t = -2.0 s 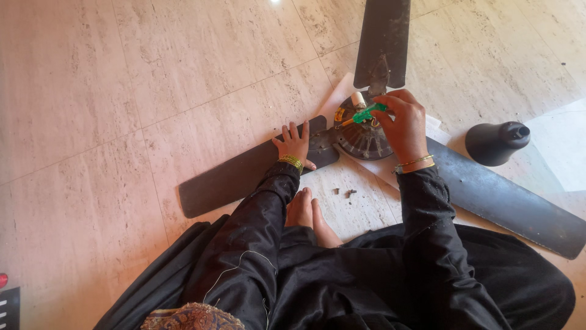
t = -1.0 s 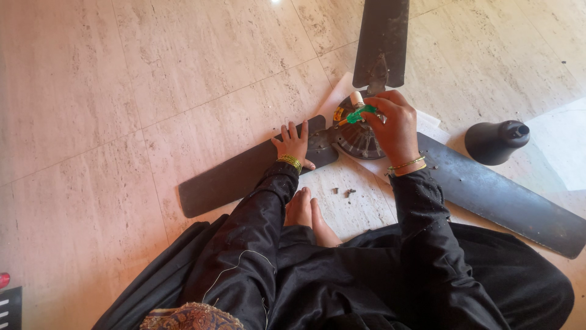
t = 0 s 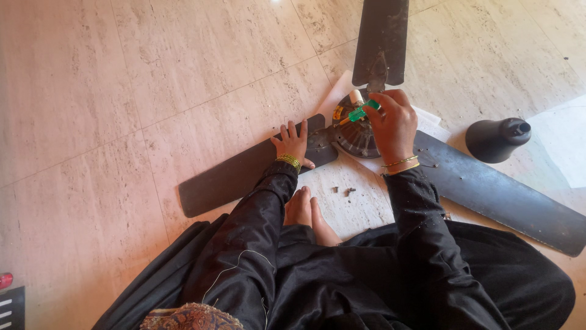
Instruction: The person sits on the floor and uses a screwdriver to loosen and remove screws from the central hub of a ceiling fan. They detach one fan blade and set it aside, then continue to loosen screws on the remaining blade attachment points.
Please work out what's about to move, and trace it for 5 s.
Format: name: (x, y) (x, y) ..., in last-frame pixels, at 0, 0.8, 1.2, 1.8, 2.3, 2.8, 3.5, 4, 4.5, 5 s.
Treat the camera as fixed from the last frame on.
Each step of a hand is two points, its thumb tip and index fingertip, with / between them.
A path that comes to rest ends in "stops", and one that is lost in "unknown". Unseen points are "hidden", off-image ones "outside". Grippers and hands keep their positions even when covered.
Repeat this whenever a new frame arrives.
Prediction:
green-handled screwdriver: (355, 116) (345, 119) (341, 117) (347, 108) (349, 112) (346, 112) (347, 114) (353, 112) (348, 110) (343, 103)
right hand: (367, 107)/(371, 97) (345, 109)/(363, 106) (340, 117)/(346, 99) (352, 103)/(358, 90) (354, 107)/(360, 95) (349, 109)/(353, 93) (350, 104)/(351, 97) (368, 93)/(359, 89) (360, 85)/(353, 90) (348, 76)/(354, 83)

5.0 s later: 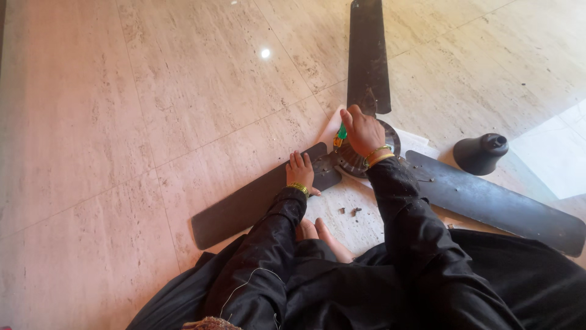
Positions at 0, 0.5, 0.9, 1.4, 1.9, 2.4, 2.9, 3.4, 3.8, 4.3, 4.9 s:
right hand: (345, 111)/(350, 117) (353, 119)/(352, 116) (340, 131)/(335, 126) (351, 117)/(358, 121) (355, 136)/(346, 128) (345, 127)/(353, 129) (361, 135)/(352, 133) (357, 131)/(356, 119) (358, 130)/(358, 120) (353, 130)/(358, 125) (348, 134)/(351, 129)

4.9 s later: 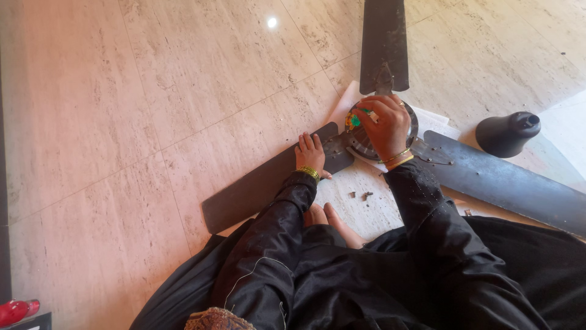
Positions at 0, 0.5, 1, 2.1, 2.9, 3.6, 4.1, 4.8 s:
right hand: (357, 110)/(361, 105) (357, 109)/(363, 100) (367, 105)/(366, 96) (366, 105)/(364, 94) (359, 110)/(361, 104) (370, 106)/(366, 96) (358, 112)/(367, 102) (359, 112)/(368, 103)

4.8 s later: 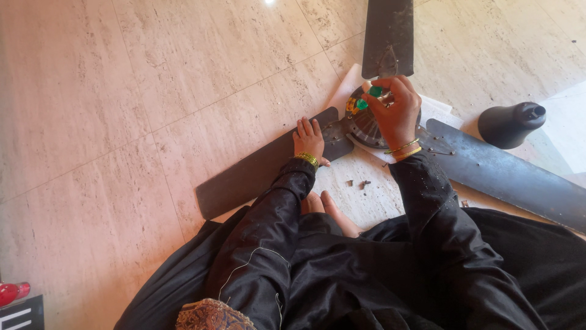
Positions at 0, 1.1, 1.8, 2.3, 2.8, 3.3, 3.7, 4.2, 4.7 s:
green-handled screwdriver: (363, 104) (363, 103) (361, 104) (361, 104) (364, 99) (369, 89) (369, 90) (367, 96) (357, 101)
right hand: (364, 95)/(374, 85) (363, 95)/(371, 85) (361, 97)/(368, 86) (361, 96)/(369, 86) (369, 89)/(377, 75) (378, 88)/(386, 53) (368, 99)/(390, 60) (371, 90)/(382, 71) (365, 94)/(356, 82)

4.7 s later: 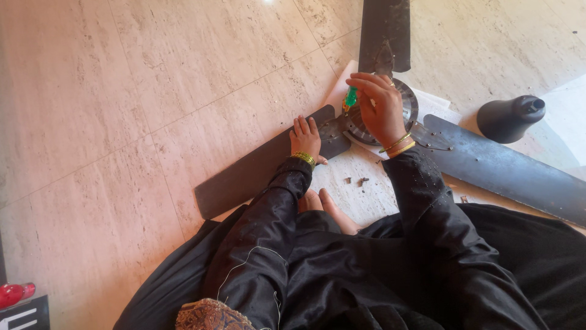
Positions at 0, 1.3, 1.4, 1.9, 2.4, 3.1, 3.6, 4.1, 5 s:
green-handled screwdriver: (351, 100) (357, 98) (359, 98) (358, 96) (354, 94) (354, 93) (357, 96) stops
right hand: (359, 92)/(350, 81) (362, 89)/(368, 75) (364, 87)/(369, 79) (363, 87)/(370, 77) (364, 86)/(361, 72) (364, 91)/(356, 88) (360, 88)/(377, 79) (364, 83)/(375, 70) (367, 86)/(374, 76)

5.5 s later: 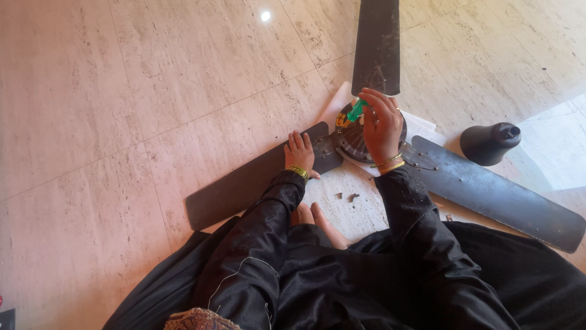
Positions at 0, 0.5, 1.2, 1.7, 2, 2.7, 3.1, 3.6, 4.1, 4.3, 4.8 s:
right hand: (365, 104)/(361, 95) (363, 107)/(359, 93) (360, 109)/(360, 98) (359, 107)/(366, 105) (369, 104)/(370, 97) (366, 107)/(370, 98) (353, 110)/(360, 104) (365, 105)/(369, 94) (355, 108)/(364, 104) (356, 108)/(361, 98) (352, 111)/(352, 98)

